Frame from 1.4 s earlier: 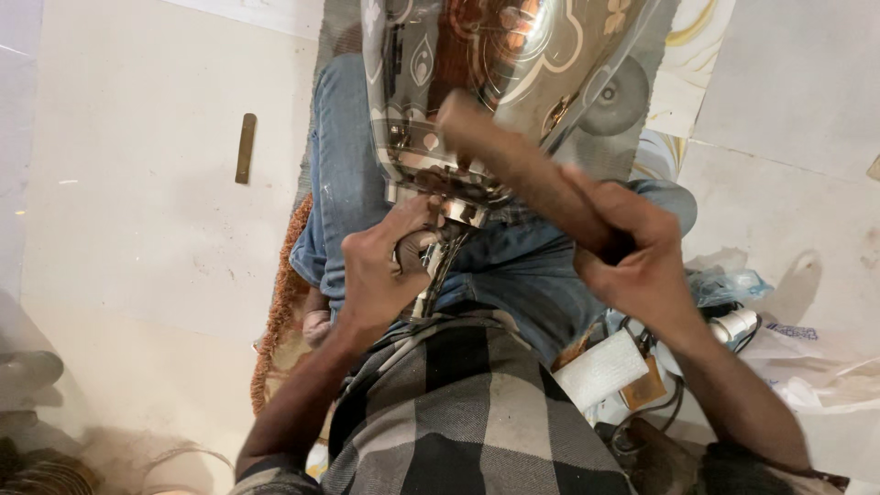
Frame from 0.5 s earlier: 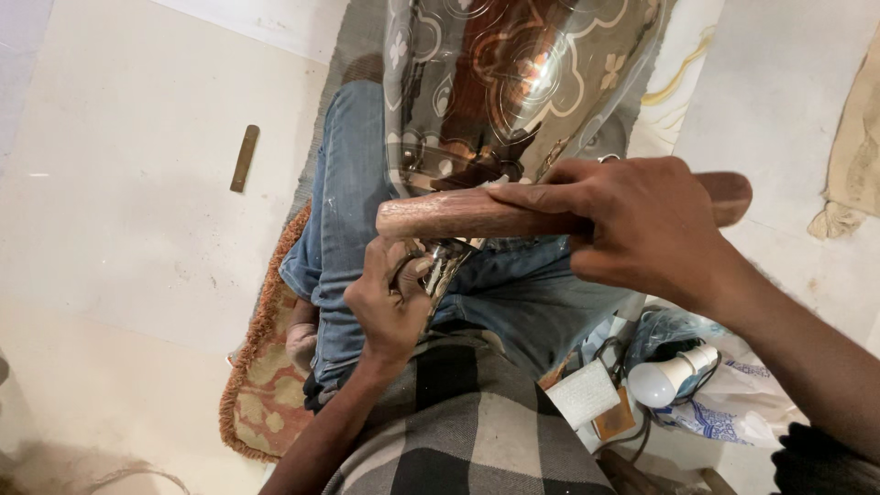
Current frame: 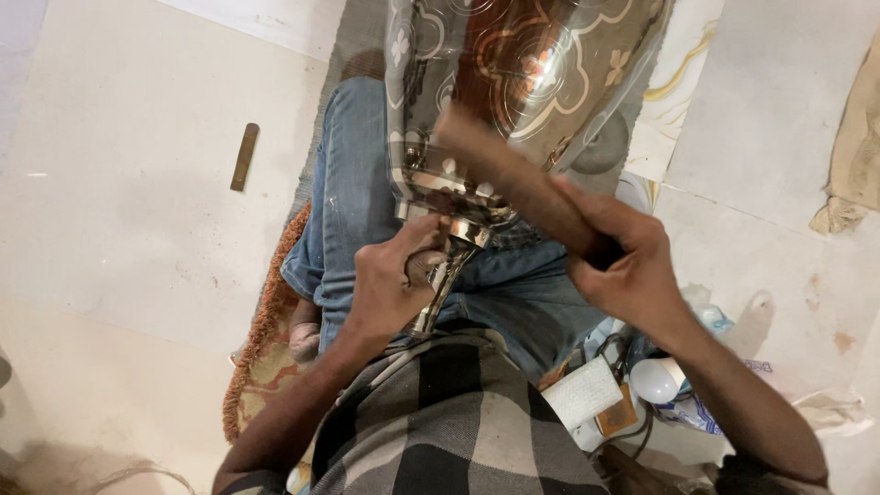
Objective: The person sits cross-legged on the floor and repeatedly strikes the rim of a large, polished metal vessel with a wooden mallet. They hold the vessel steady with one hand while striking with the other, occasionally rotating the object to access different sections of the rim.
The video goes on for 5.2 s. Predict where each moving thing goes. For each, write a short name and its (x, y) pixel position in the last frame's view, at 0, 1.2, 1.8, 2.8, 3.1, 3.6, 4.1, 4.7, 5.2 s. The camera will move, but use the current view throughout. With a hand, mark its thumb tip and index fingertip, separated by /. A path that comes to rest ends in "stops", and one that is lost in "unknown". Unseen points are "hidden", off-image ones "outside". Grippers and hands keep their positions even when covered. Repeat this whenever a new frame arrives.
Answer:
wooden mallet stick: (529, 193) (517, 350) (516, 310) (510, 222) (510, 212) (480, 163) (508, 200) (517, 273) (529, 338)
small metal chisel: (437, 237) (455, 286) (444, 257) (429, 237) (407, 233) (393, 227) (408, 232) (430, 243) (454, 269)
large polished engraved metal vessel: (502, 89) (483, 66) (458, 93) (467, 90) (467, 83) (469, 77) (468, 80) (474, 90) (471, 93)
left hand: (430, 263)/(440, 213) (416, 274)/(462, 282) (409, 270)/(451, 252) (405, 254)/(426, 219) (399, 240)/(412, 217) (390, 241)/(385, 213) (402, 235)/(405, 214) (408, 265)/(444, 221) (414, 274)/(465, 262)
right hand: (574, 255)/(549, 179) (502, 397)/(537, 356) (495, 363)/(529, 313) (557, 288)/(529, 216) (545, 239)/(500, 168) (534, 199)/(455, 150) (540, 221)/(486, 165) (548, 319)/(548, 257) (524, 369)/(549, 338)

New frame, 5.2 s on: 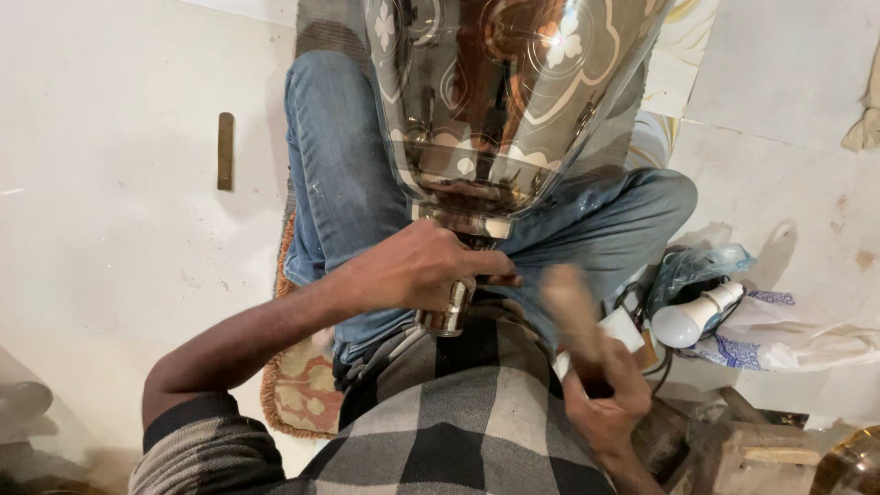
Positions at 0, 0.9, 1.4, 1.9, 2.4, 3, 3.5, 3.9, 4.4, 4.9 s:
wooden mallet stick: (580, 330) (537, 219) (569, 187) (532, 157) (562, 159) (506, 185) (493, 192) (538, 196) (563, 251) (604, 307)
small metal chisel: (500, 279) (456, 236) (439, 237) (419, 246) (407, 248) (427, 258) (432, 257) (439, 251) (458, 254) (500, 272)
large polished engraved metal vessel: (498, 76) (499, 65) (498, 61) (508, 51) (504, 48) (504, 58) (501, 56) (501, 58) (500, 62) (498, 73)
left hand: (457, 288)/(512, 272) (434, 264)/(455, 223) (426, 254)/(435, 219) (422, 256)/(410, 233) (419, 260)/(398, 235) (421, 260)/(414, 240) (428, 259)/(416, 240) (433, 262)/(432, 240) (451, 275)/(471, 237) (458, 289)/(514, 263)
right hand: (577, 360)/(603, 331) (577, 270)/(572, 211) (624, 227)/(555, 170) (597, 187)/(492, 130) (585, 199)/(484, 165) (570, 217)/(481, 159) (584, 223)/(496, 186) (605, 217)/(522, 187) (623, 288)/(602, 220) (593, 358)/(613, 307)

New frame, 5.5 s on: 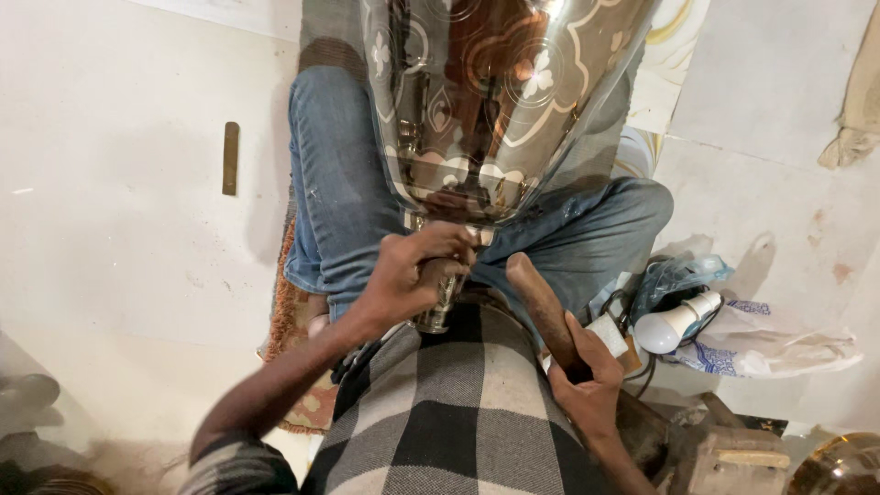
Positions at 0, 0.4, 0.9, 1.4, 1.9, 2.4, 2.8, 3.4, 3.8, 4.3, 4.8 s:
wooden mallet stick: (549, 316) (485, 252) (481, 219) (529, 207) (503, 205) (542, 230) (552, 242) (525, 224) (567, 265) (560, 322) (552, 309)
small metal chisel: (465, 247) (400, 257) (410, 264) (413, 275) (412, 274) (426, 272) (438, 271) (454, 269) (474, 270) (492, 281) (447, 256)
large polished engraved metal vessel: (492, 80) (480, 93) (479, 92) (481, 96) (483, 100) (486, 104) (487, 103) (492, 108) (490, 103) (493, 100) (501, 93)
left hand: (460, 258)/(475, 234) (411, 273)/(394, 239) (404, 269)/(402, 243) (411, 273)/(404, 259) (419, 274)/(408, 265) (428, 274)/(421, 260) (429, 274)/(430, 267) (441, 285)/(450, 258) (442, 300)/(469, 263) (451, 304)/(490, 275) (456, 257)/(465, 247)
right hand: (555, 355)/(572, 309) (516, 296)/(512, 240) (530, 246)/(473, 198) (541, 227)/(463, 192) (541, 228)/(460, 184) (547, 248)/(480, 229) (546, 260)/(482, 230) (574, 277)/(531, 224) (586, 319)/(581, 262) (578, 362)/(588, 320) (552, 344)/(570, 298)

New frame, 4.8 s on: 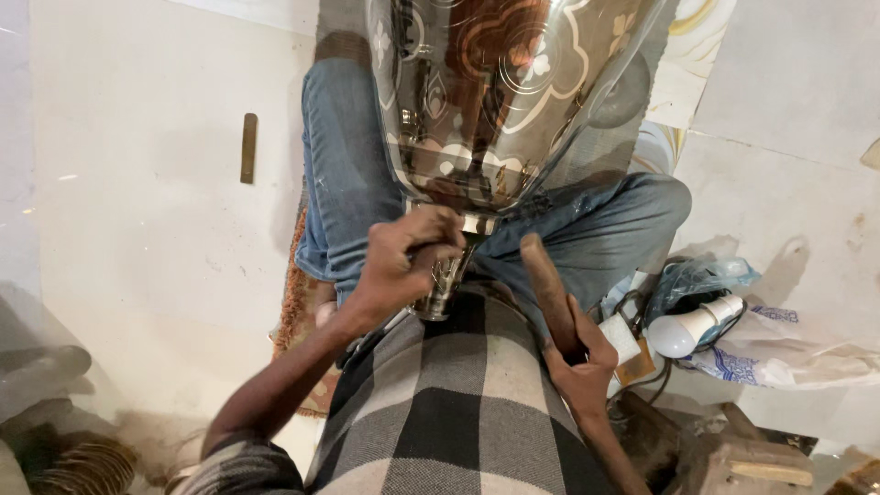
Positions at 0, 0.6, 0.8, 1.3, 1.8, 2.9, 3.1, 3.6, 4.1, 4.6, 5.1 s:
wooden mallet stick: (553, 300) (457, 228) (451, 218) (524, 234) (495, 237) (553, 323) (552, 320) (543, 276) (506, 257) (553, 257) (555, 278)
small metal chisel: (443, 241) (409, 264) (414, 265) (415, 270) (416, 275) (491, 292) (494, 291) (457, 266) (451, 282) (454, 273) (465, 270)
large polished engraved metal vessel: (498, 76) (481, 91) (475, 96) (477, 97) (479, 101) (481, 119) (485, 118) (498, 120) (503, 124) (493, 120) (488, 119)
left hand: (452, 242)/(460, 232) (412, 267)/(409, 248) (412, 266)/(407, 248) (408, 271)/(412, 264) (418, 271)/(407, 260) (449, 282)/(496, 278) (457, 288)/(502, 277) (455, 265)/(461, 246) (451, 268)/(449, 250) (446, 284)/(456, 255) (452, 290)/(480, 254)
right hand: (551, 335)/(572, 289) (512, 268)/(482, 211) (513, 256)/(464, 197) (544, 263)/(464, 232) (538, 266)/(476, 223) (552, 334)/(576, 295) (558, 332)/(576, 295) (545, 308)/(565, 260) (548, 290)/(527, 241) (585, 289)/(544, 243) (585, 309)/(581, 259)

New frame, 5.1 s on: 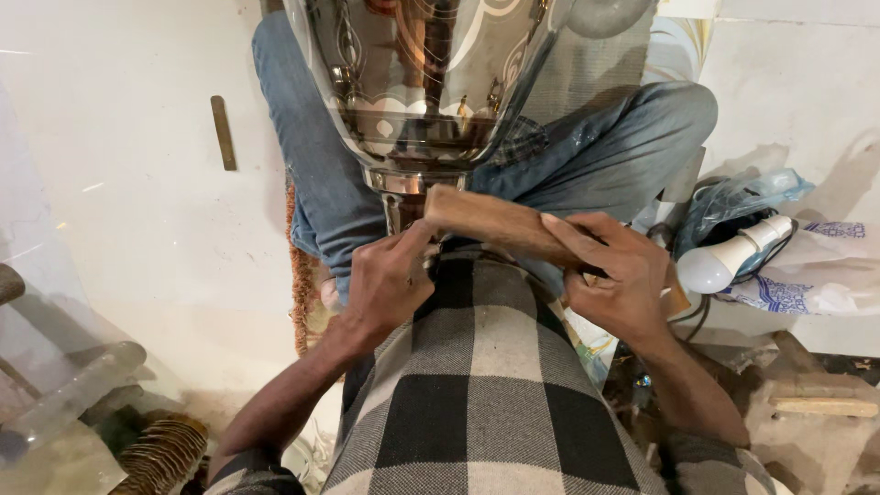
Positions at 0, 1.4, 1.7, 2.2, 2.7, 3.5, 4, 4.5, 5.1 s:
wooden mallet stick: (529, 234) (563, 210) (534, 211) (509, 189) (535, 191) (558, 227) (528, 215) (529, 228) (552, 193)
small metal chisel: (429, 237) (448, 220) (432, 220) (427, 225) (437, 221) (463, 222) (427, 233) (424, 247) (451, 220)
large polished engraved metal vessel: (424, 52) (429, 68) stops
left hand: (420, 259)/(442, 217) (412, 246)/(450, 205) (410, 255)/(428, 204) (417, 234)/(417, 215) (423, 255)/(438, 207) (423, 249)/(459, 208) (417, 259)/(415, 223) (414, 256)/(415, 218) (430, 255)/(446, 208)
right hand: (570, 264)/(554, 209) (554, 259)/(571, 203) (582, 243)/(561, 185) (560, 242)/(544, 178) (574, 241)/(553, 186) (553, 268)/(576, 217) (587, 252)/(541, 202) (575, 253)/(540, 209) (581, 251)/(552, 197)

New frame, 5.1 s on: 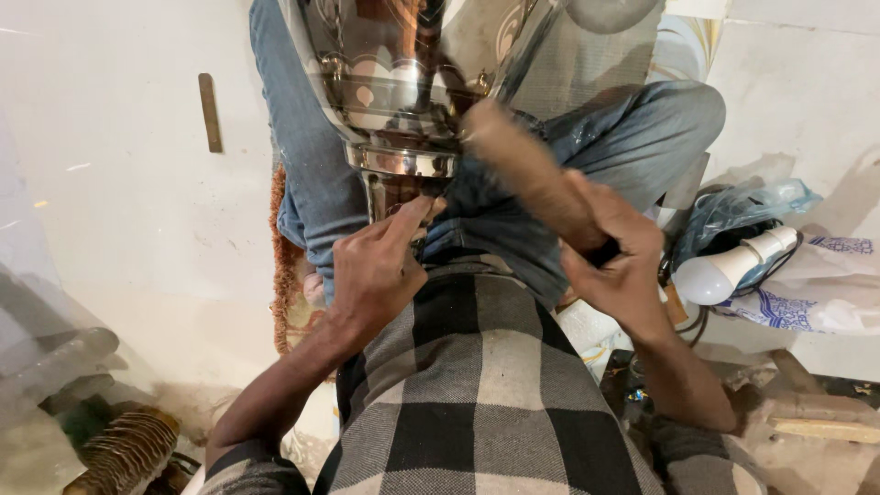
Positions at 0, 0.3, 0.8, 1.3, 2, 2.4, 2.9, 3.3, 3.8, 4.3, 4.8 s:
wooden mallet stick: (542, 184) (565, 179) (539, 181) (483, 189) (490, 189) (408, 200) (481, 221) (490, 221) (471, 203) (527, 240) (507, 237)
small metal chisel: (432, 210) (431, 211) (334, 180) (325, 173) (355, 194) (376, 206) (378, 218) (377, 222) (409, 193) (438, 211) (436, 204)
large polished engraved metal vessel: (415, 48) (415, 49) (412, 13) outside (353, 8) (377, 19) (376, 25) (374, 25) (379, 9) (390, 22) (392, 17)
left hand: (408, 248)/(426, 196) (400, 240)/(426, 191) (348, 190)/(339, 164) (341, 184)/(333, 162) (361, 198)/(352, 186) (366, 207)/(360, 189) (367, 210)/(367, 196) (370, 214)/(371, 198) (380, 225)/(401, 174) (390, 223)/(445, 198) (395, 219)/(435, 201)
right hand: (572, 250)/(541, 188) (564, 248)/(579, 178) (535, 242)/(551, 176) (486, 251)/(505, 188) (476, 248)/(497, 199) (481, 258)/(442, 194) (513, 237)/(430, 204) (513, 223)/(436, 191) (509, 260)/(500, 198) (517, 286)/(549, 241) (519, 288)/(545, 242)

